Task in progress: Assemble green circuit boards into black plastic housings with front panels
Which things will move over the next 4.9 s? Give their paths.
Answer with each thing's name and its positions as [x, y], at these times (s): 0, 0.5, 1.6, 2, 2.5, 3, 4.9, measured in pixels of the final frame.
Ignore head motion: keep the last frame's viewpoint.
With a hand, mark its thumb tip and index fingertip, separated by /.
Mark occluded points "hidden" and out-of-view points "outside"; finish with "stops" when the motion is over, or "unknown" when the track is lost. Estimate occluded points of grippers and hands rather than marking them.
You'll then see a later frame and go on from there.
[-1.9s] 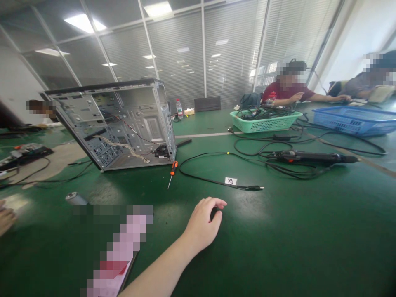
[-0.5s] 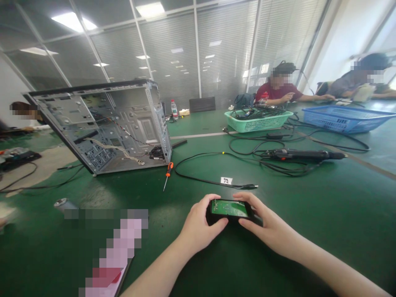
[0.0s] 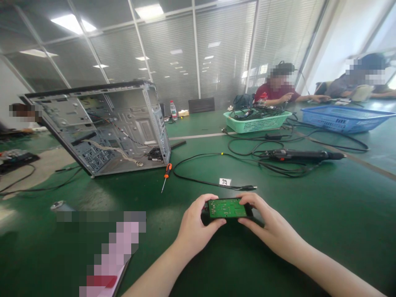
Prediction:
black plastic housing: [228, 210] [227, 209] [236, 211] [238, 212] [235, 207] [233, 215] [234, 215]
green circuit board: [227, 208] [227, 206] hidden hidden hidden [232, 214] hidden
left hand: [220, 221]/[218, 201] [221, 219]/[217, 196] [220, 207]/[218, 197] [220, 204]/[219, 200] [217, 211]/[217, 196] [220, 223]/[221, 204] [223, 229]/[221, 208]
right hand: [243, 216]/[240, 206] [242, 215]/[240, 207] [248, 199]/[245, 213] [249, 199]/[248, 215] [248, 207]/[246, 201] [250, 225]/[239, 201] unknown

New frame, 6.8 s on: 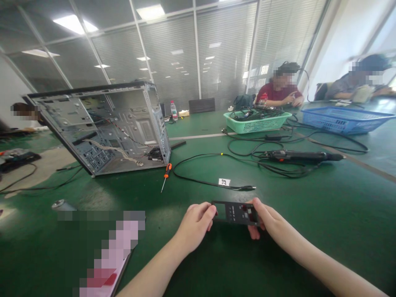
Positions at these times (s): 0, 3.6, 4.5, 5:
left hand: [215, 204]/[215, 223] [215, 214]/[221, 210] [215, 215]/[221, 210] [218, 212]/[217, 199]

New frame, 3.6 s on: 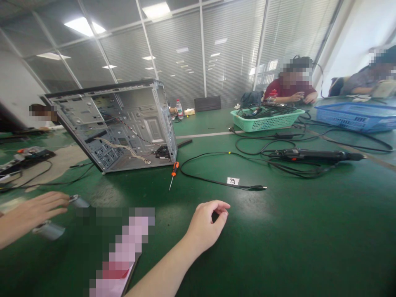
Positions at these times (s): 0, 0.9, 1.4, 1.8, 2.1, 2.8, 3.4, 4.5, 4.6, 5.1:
black plastic housing: hidden hidden [260, 216] [237, 209] [238, 208] [240, 207] [237, 208] [234, 208] [234, 208] [232, 212]
left hand: [225, 213]/[231, 209] [225, 214]/[231, 209] [228, 211]/[227, 198] [228, 211]/[221, 199] [228, 206]/[220, 201] [225, 197]/[226, 203] [230, 218]/[226, 198] [228, 220]/[224, 201] stops

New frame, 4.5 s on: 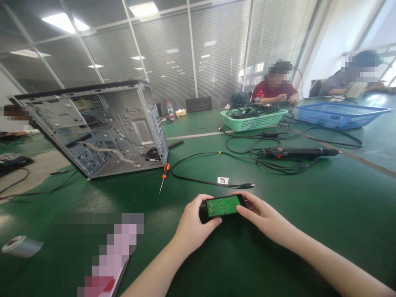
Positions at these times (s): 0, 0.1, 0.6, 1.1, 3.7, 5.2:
black plastic housing: [223, 208] [224, 208] [221, 212] [214, 213] [226, 210] [221, 208]
left hand: [218, 220]/[214, 202] [219, 221]/[214, 201] [220, 221]/[215, 203] [219, 223]/[215, 203] [218, 222]/[215, 203] [200, 193]/[210, 214]
right hand: [237, 206]/[232, 196] [236, 209]/[233, 198] [224, 214]/[216, 199] [214, 212]/[212, 203] [306, 220]/[303, 199] [234, 216]/[233, 212]

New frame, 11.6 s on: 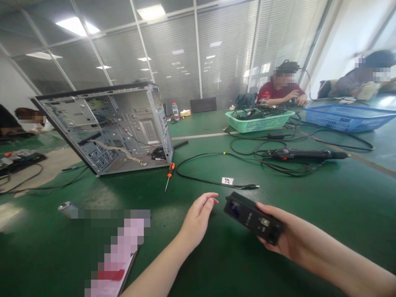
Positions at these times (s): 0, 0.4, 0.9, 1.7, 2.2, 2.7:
green circuit board: hidden hidden hidden [228, 208] [226, 197] [229, 205]
left hand: [212, 198]/[218, 197] [210, 193]/[217, 202] [208, 193]/[215, 194] [224, 218]/[221, 195] [220, 211]/[214, 189] [222, 220]/[217, 201]

